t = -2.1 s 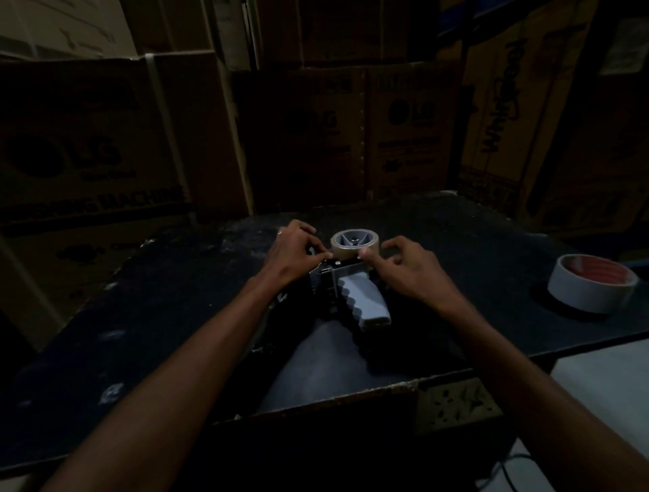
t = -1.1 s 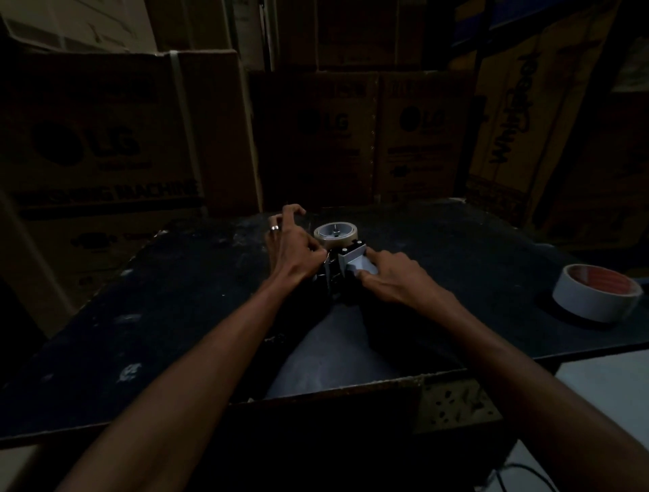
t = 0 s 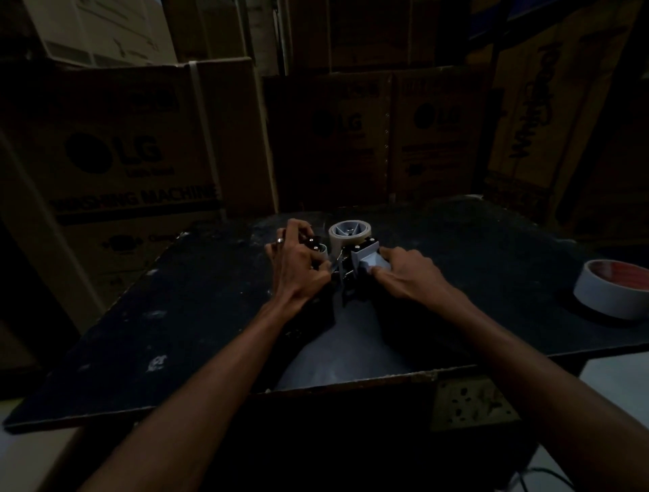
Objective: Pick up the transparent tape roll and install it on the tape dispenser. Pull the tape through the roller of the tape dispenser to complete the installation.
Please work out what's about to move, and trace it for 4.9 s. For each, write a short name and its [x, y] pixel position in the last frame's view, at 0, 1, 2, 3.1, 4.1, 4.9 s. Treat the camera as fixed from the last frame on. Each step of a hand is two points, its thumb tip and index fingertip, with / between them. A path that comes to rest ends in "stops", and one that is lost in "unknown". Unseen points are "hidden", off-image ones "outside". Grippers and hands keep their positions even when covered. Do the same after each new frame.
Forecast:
grey tape dispenser with transparent tape roll: [352, 258] [357, 257] [358, 251] [353, 248] [367, 252] [387, 181]
left hand: [326, 266]/[325, 270] [310, 272]/[311, 277] [298, 264]/[292, 261] [299, 266]/[295, 266] [293, 262]/[292, 262] [329, 238]/[327, 213]
right hand: [368, 265]/[380, 254] [372, 267]/[389, 260] [358, 262]/[353, 249] [350, 253]/[355, 253] [372, 254]/[367, 262] [388, 193]/[390, 197]

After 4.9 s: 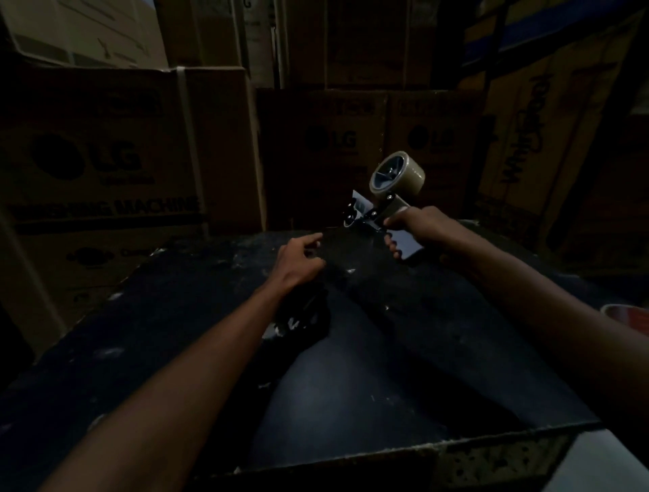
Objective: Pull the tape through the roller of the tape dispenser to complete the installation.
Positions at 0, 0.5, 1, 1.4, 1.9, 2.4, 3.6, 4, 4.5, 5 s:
grey tape dispenser with transparent tape roll: [385, 206] [377, 238] [374, 270] [372, 275] [385, 292] [405, 319] [460, 417] [464, 423] [497, 479] outside
left hand: [320, 265]/[318, 237] [327, 262]/[327, 249] [330, 275]/[334, 262] [326, 279]/[328, 260] [330, 282]/[341, 277] [338, 296]/[347, 282] [359, 338]/[372, 318] [365, 353]/[374, 333] [364, 351]/[388, 337] [363, 351]/[390, 332]
right hand: [387, 220]/[387, 224] [379, 260]/[382, 274] [374, 292]/[384, 315] [370, 296]/[384, 302] [385, 322]/[399, 336] [402, 354]/[417, 361] [455, 484]/outside [447, 482]/outside outside outside

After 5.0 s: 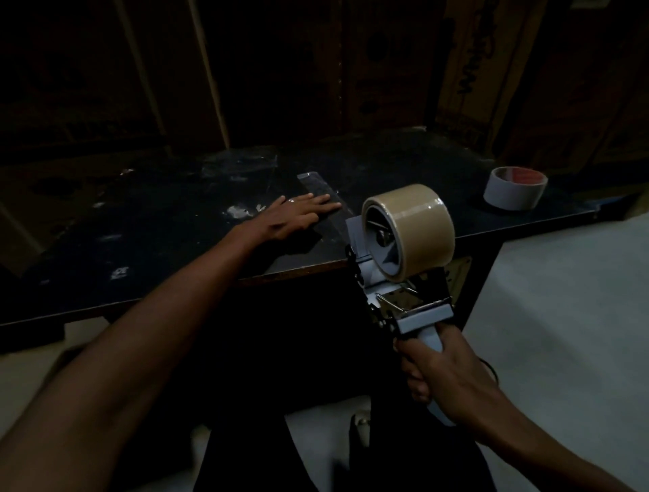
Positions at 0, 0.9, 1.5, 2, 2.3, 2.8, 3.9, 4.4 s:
grey tape dispenser with transparent tape roll: [406, 294] [402, 287] [405, 287] [364, 356] [360, 343] [367, 308] [372, 157] [368, 159]
left hand: [315, 214]/[337, 202] [316, 215]/[335, 200] [317, 215]/[336, 202] [318, 218]/[337, 203] [318, 215]/[336, 201] [320, 211]/[328, 212] [319, 158]/[305, 138] [307, 166]/[309, 160]
right hand: [389, 339]/[405, 351] [396, 337]/[399, 341] [405, 345]/[396, 349] [375, 410]/[389, 418] [368, 404]/[382, 411] [391, 351]/[407, 372] [372, 153]/[363, 161] [370, 155]/[362, 164]

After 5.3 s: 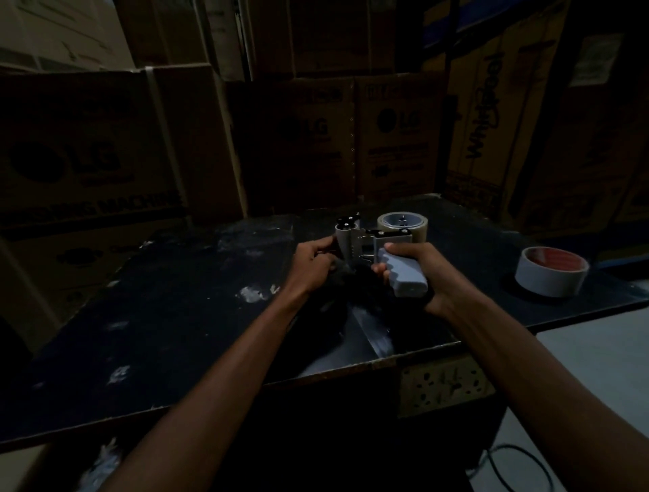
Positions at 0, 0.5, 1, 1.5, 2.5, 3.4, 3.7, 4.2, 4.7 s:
grey tape dispenser with transparent tape roll: [385, 246] [383, 246] [381, 248] [379, 263] [385, 262] [380, 260] [381, 250] [375, 221] [366, 210]
left hand: [330, 259]/[341, 240] [332, 244]/[334, 236] [325, 243]/[324, 240] [320, 253]/[322, 247] [313, 254]/[316, 245] [313, 252]/[318, 242] [299, 253]/[301, 243] [300, 239]/[302, 231] [297, 228]/[300, 221]
right hand: [383, 246]/[374, 253] [386, 241]/[377, 248] [384, 244]/[378, 250] [390, 265]/[381, 271] [398, 260]/[391, 266] [396, 258]/[387, 263] [393, 249]/[386, 252] [381, 221]/[377, 223] [368, 215]/[364, 222]

